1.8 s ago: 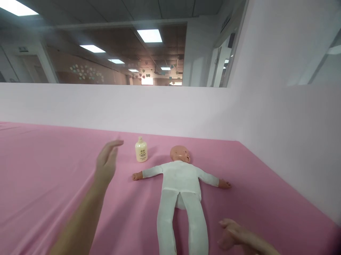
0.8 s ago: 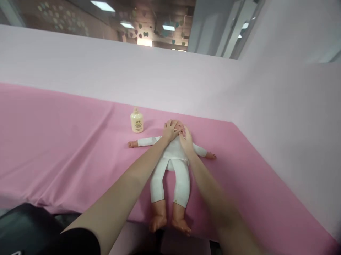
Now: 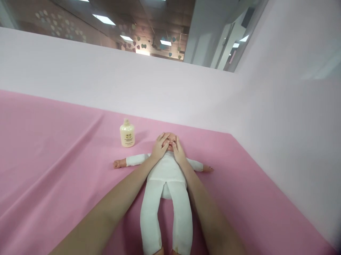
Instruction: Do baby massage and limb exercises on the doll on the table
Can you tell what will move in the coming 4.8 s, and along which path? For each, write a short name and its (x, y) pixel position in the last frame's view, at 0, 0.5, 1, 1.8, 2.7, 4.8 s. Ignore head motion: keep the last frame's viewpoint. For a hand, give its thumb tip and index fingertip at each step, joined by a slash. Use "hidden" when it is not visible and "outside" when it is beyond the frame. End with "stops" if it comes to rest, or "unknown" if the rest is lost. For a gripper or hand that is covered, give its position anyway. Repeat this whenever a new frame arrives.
left hand: (168, 140)/(169, 134) (166, 140)/(165, 133) (166, 140)/(165, 132) (165, 138)/(167, 132) (165, 139)/(164, 131) (164, 138)/(162, 133)

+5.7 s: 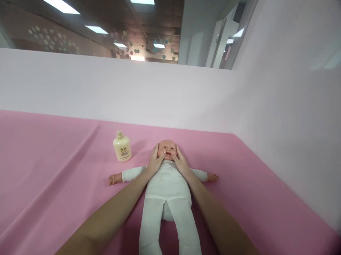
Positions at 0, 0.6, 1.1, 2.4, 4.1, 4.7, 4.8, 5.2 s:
left hand: (165, 150)/(159, 143) (157, 146)/(160, 142) (157, 146)/(160, 143) (158, 145)/(161, 143) (167, 153)/(160, 142) (164, 151)/(160, 142) (163, 151)/(160, 142) (167, 155)/(159, 142)
right hand: (171, 151)/(175, 143) (173, 149)/(175, 143) (176, 148)/(175, 143) (175, 149)/(175, 143) (170, 152)/(175, 142) (173, 150)/(175, 143) (175, 149)/(175, 143) (167, 158)/(176, 143)

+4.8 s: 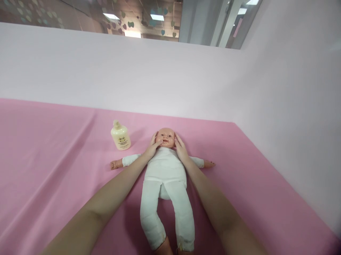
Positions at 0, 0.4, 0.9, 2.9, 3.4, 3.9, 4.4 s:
left hand: (162, 139)/(159, 131) (166, 144)/(158, 130) (163, 145)/(160, 130) (164, 142)/(159, 130) (160, 138)/(159, 130) (165, 147)/(159, 130) (160, 147)/(159, 130)
right hand: (174, 138)/(174, 132) (165, 146)/(175, 132) (170, 145)/(174, 132) (168, 142)/(175, 131) unknown

